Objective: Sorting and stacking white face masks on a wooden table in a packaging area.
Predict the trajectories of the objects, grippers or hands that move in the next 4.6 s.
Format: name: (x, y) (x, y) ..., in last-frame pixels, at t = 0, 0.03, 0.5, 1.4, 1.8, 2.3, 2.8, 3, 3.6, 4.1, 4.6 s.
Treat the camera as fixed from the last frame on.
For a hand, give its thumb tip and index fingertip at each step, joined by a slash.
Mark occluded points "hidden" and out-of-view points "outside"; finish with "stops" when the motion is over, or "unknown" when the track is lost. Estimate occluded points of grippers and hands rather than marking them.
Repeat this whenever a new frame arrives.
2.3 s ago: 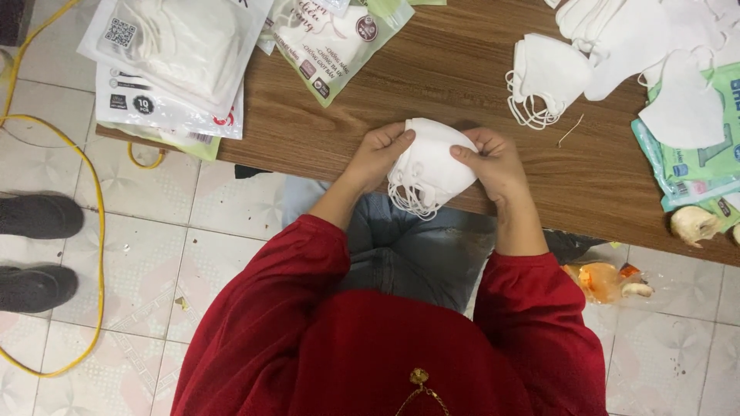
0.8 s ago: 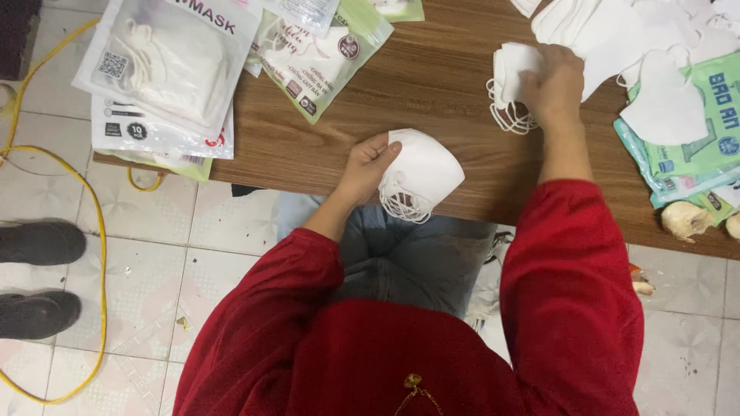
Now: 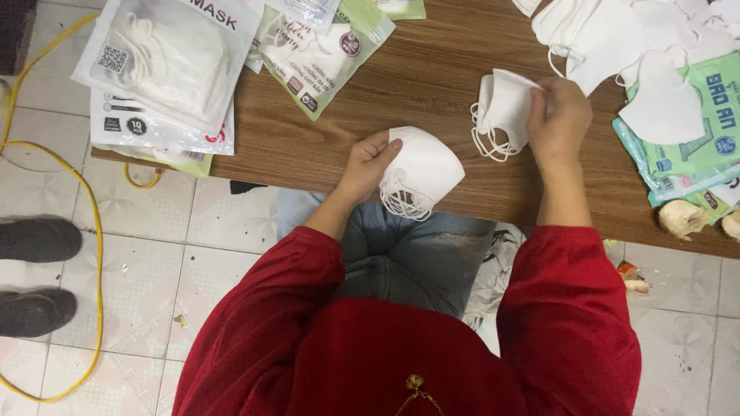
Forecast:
small bunch of white face masks: (506, 106) (508, 107) (504, 101) (504, 101) (504, 108) (573, 129) (470, 120) (464, 118) (498, 119) (498, 119) (491, 117)
left hand: (397, 146)/(405, 134) (397, 147)/(405, 134) (397, 142)/(402, 134) (400, 146)/(405, 134) (400, 151)/(406, 137) (400, 151)/(407, 139) (398, 151)/(405, 137) (397, 150)/(403, 136) (402, 158)/(411, 150) (402, 137)/(409, 131) (401, 142)/(407, 141)
right hand: (540, 92)/(539, 87) (542, 92)/(543, 87) (450, 145)/(456, 139) (489, 113)/(485, 110) (511, 120)/(541, 94) (595, 124)/(610, 88) (480, 114)/(495, 84) (465, 123)/(486, 70) (550, 105)/(555, 95) (450, 152)/(459, 147) (498, 122)/(510, 107)

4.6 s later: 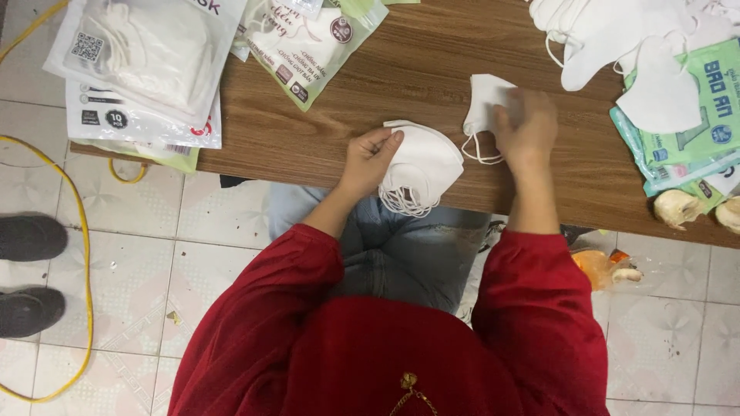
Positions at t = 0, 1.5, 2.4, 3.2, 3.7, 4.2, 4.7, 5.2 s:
stack of white face masks: (421, 164) (417, 163) (419, 162) (421, 162) (434, 152) (436, 148) (428, 157) (423, 155)
thick bunch of white face masks: hidden hidden hidden hidden outside outside (549, 42) (524, 38)
left hand: (397, 133)/(403, 132) (395, 129)/(405, 132) (390, 128)/(399, 128) (401, 131)/(405, 133) (411, 127)/(418, 123) (415, 127)/(420, 122) (407, 132)/(409, 125) (401, 128)/(404, 120)
right hand: (497, 111)/(510, 96) (437, 146)/(446, 145) (504, 119)/(519, 109) (442, 137)/(449, 128) outside outside (580, 60)/(582, 36) (508, 58)/(546, 30)

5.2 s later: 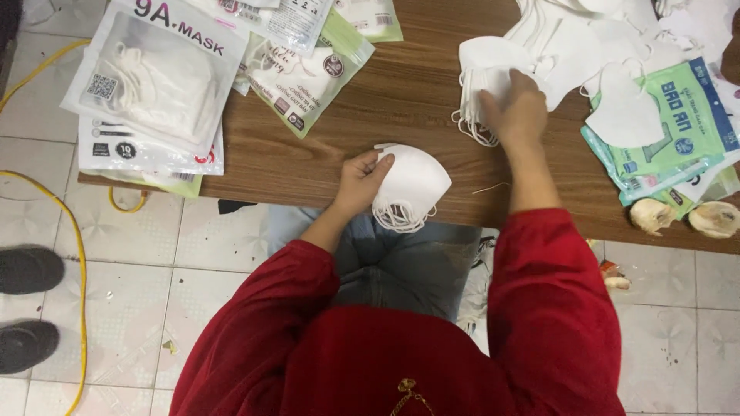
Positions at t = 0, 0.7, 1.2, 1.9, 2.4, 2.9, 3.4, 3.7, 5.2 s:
stack of white face masks: (410, 185) (409, 183) (411, 183) (410, 184) (405, 185) (406, 189) (402, 171) (403, 149) (416, 80)
thick bunch of white face masks: (493, 81) (525, 96) (484, 119) (483, 123) (475, 122) (475, 122) (482, 104) (487, 106) (498, 85)
left hand: (389, 161)/(391, 154) (391, 161)/(394, 154) (389, 162)/(392, 156) (390, 166)/(389, 152) (387, 168)/(396, 160) (390, 163)/(395, 161) (383, 151)/(388, 153) (386, 131)/(390, 133) (408, 131)/(418, 132)
right hand: (481, 97)/(512, 72) (541, 99)/(566, 88) (487, 123)/(498, 85) (502, 111)/(505, 93) (498, 128)/(501, 118) (424, 163)/(425, 155) (486, 121)/(500, 90) (499, 112)/(507, 101) (448, 150)/(459, 140)

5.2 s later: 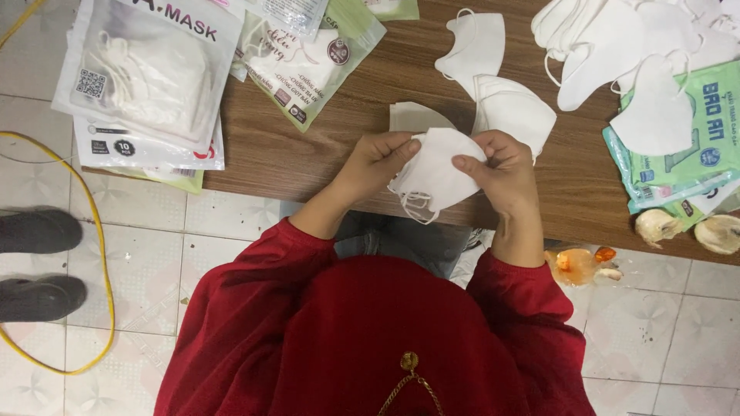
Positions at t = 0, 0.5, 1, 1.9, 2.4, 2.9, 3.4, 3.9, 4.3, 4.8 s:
stack of white face masks: (437, 169) (415, 163) (427, 176) (420, 155) (418, 154) (428, 168) (421, 162) (425, 173) (423, 164) (420, 158)
left hand: (414, 145)/(426, 143) (401, 133)/(418, 135) (415, 150)/(425, 146) (391, 129)/(402, 125) (395, 133)/(403, 122) (404, 138)/(414, 134) (401, 138)/(414, 132) (406, 141)/(416, 140) (408, 144)/(414, 132) (395, 127)/(400, 123)
right hand: (456, 161)/(468, 150) (512, 142)/(511, 138) (445, 157)/(448, 154) (528, 112)/(530, 95) (556, 141)/(567, 125) (457, 150)/(466, 139) (451, 149)/(461, 142) (449, 156)/(456, 149) (466, 133)/(468, 130) (515, 118)/(535, 97)

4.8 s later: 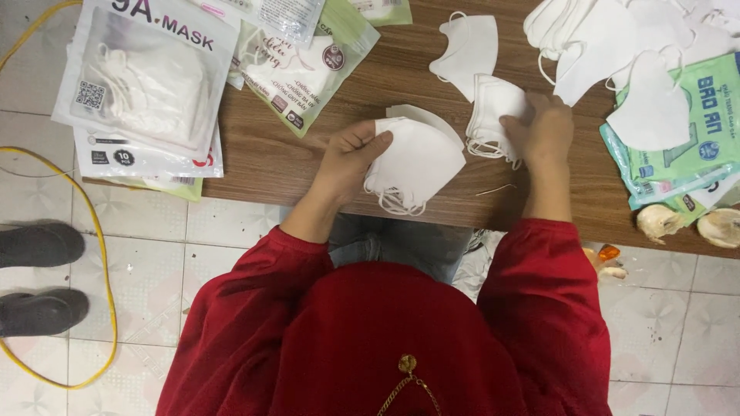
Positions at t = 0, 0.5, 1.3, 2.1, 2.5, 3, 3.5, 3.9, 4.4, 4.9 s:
left hand: (388, 133)/(394, 128) (391, 134)/(397, 130) (400, 147)/(405, 139) (391, 136)/(395, 131) (391, 138)/(395, 132) (391, 137)/(397, 132) (391, 136)/(395, 130) (394, 135)/(397, 129) (401, 140)/(404, 131) (390, 134)/(393, 124)
right hand: (508, 121)/(527, 100) (515, 123)/(533, 111) (422, 159)/(432, 153) (500, 124)/(523, 106) (503, 124)/(523, 105) (511, 127)/(517, 126) (503, 130)/(512, 123) (475, 165)/(489, 135) (440, 155)/(452, 141) (477, 130)/(485, 121)

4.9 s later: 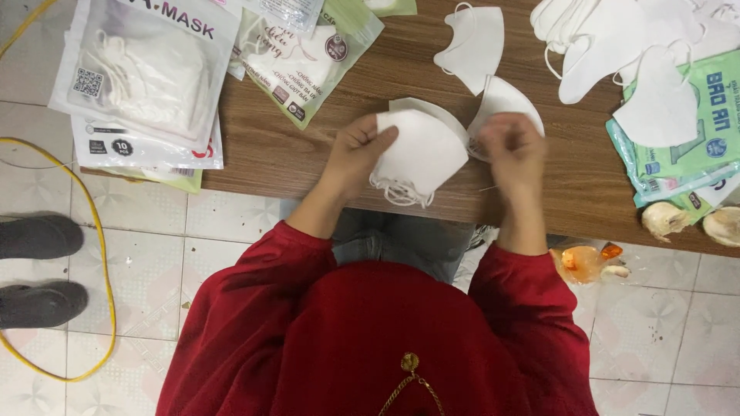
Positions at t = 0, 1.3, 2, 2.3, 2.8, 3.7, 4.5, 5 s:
thick bunch of white face masks: (506, 106) (537, 116) (444, 160) (435, 160) (458, 154) hidden hidden hidden
single white face mask: (473, 45) (473, 45) (473, 45) (473, 45) (473, 45) (473, 40) (507, 99) (530, 156)
stack of white face masks: (419, 155) (421, 157) (419, 162) (420, 162) (406, 157) (421, 156) (431, 148) (437, 141)
left hand: (393, 130)/(397, 120) (402, 151)/(412, 137) (409, 137)/(417, 134) (401, 132)/(413, 138) (395, 130)/(406, 139) (389, 138)/(399, 130) (410, 124)/(414, 127) (416, 119)/(426, 109)
right hand: (481, 127)/(490, 118) (554, 131)/(574, 115) (469, 149)/(477, 147) (458, 153)/(465, 154) (484, 143)/(492, 143) (467, 80)/(493, 46) (506, 127)/(509, 120) (563, 142)/(569, 133)

